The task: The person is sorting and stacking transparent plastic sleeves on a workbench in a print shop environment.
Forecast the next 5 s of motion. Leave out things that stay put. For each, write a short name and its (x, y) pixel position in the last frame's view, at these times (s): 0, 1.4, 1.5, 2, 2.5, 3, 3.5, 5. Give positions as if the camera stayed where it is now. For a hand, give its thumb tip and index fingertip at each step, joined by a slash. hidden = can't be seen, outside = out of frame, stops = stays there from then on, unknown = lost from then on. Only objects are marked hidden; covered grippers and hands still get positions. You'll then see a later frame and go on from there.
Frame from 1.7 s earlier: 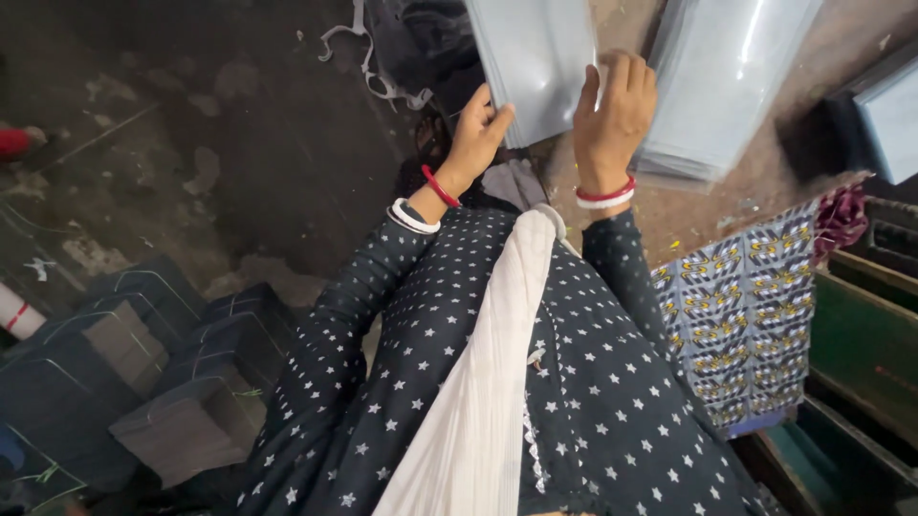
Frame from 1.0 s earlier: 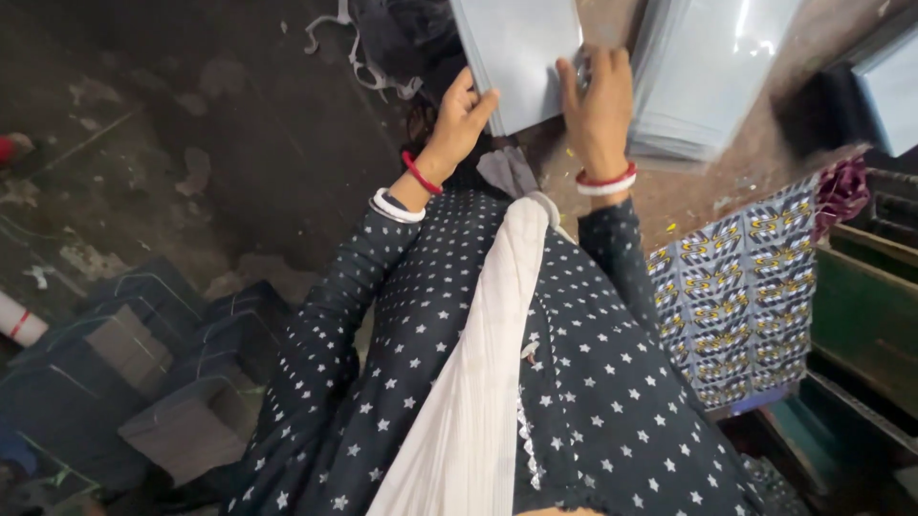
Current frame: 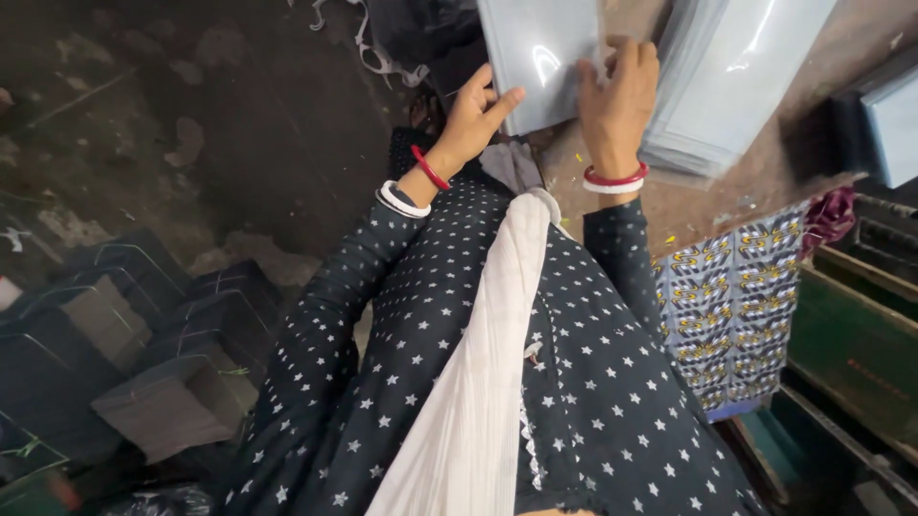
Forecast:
thin stack of clear plastic sleeves: (542, 60) (537, 57) (540, 57) (541, 58) (548, 59) (546, 60) (547, 64) (542, 30)
clear plastic sleeve: hidden (547, 58) (613, 58) hidden hidden hidden hidden hidden
clear plastic sleeve: hidden hidden hidden (597, 55) (812, 69) hidden hidden hidden
clear plastic sleeve: hidden hidden hidden hidden hidden (568, 61) (767, 69) hidden
right hand: (580, 64)/(604, 41) (600, 81)/(613, 45) (671, 84)/(692, 48) (580, 99)/(611, 56) (828, 89)/(839, 75) (584, 71)/(610, 44) (763, 88)/(779, 70) (593, 89)/(609, 77)

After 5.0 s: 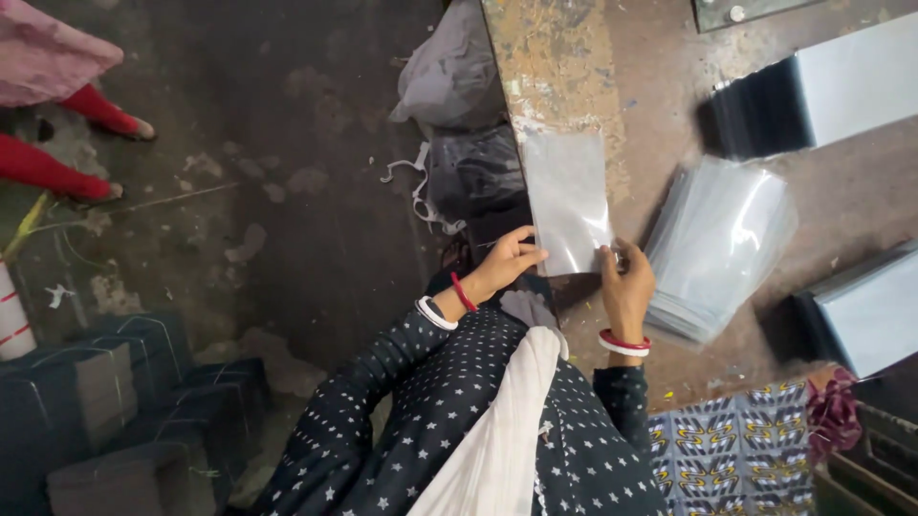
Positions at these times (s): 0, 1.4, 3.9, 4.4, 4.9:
clear plastic sleeve: (571, 202) (755, 223) hidden hidden hidden
left hand: (545, 252)/(551, 236) (541, 254)/(550, 235) (605, 243)/(606, 231) (600, 244)/(601, 232) (569, 185)/(596, 184)
right hand: (602, 247)/(615, 241) (760, 279)/(766, 274) unknown

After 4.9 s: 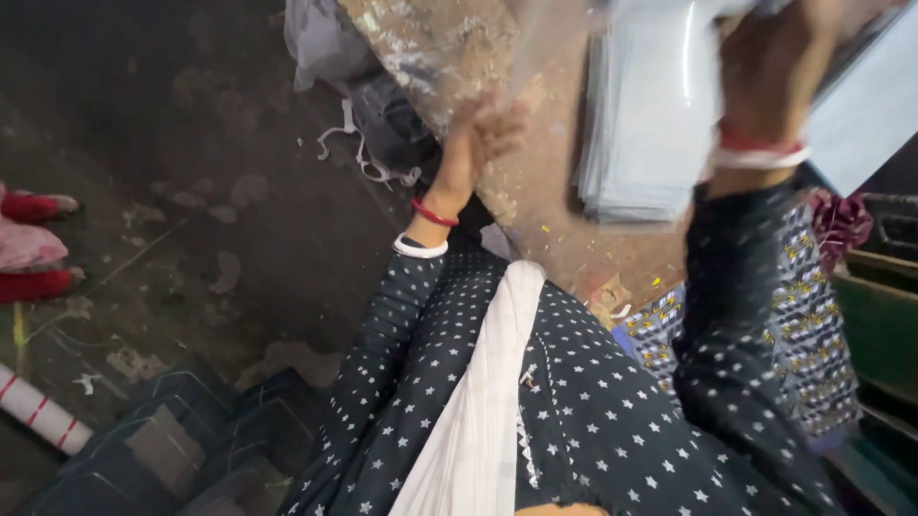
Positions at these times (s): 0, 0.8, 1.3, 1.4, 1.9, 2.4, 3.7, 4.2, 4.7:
thick stack of clear plastic sleeves: hidden (535, 105) (528, 95) (528, 95) (528, 95) (521, 109) (515, 104) stops
clear plastic sleeve: hidden (429, 115) (560, 142) (584, 128) (747, 105) hidden hidden hidden hidden
left hand: (468, 109)/(500, 96) (428, 121)/(422, 110) (538, 169)/(530, 115) (541, 165)/(537, 117) (448, 129)/(441, 111) (474, 157)/(476, 143) (488, 149)/(490, 129) (487, 146)/(487, 127) (485, 148)/(481, 131)

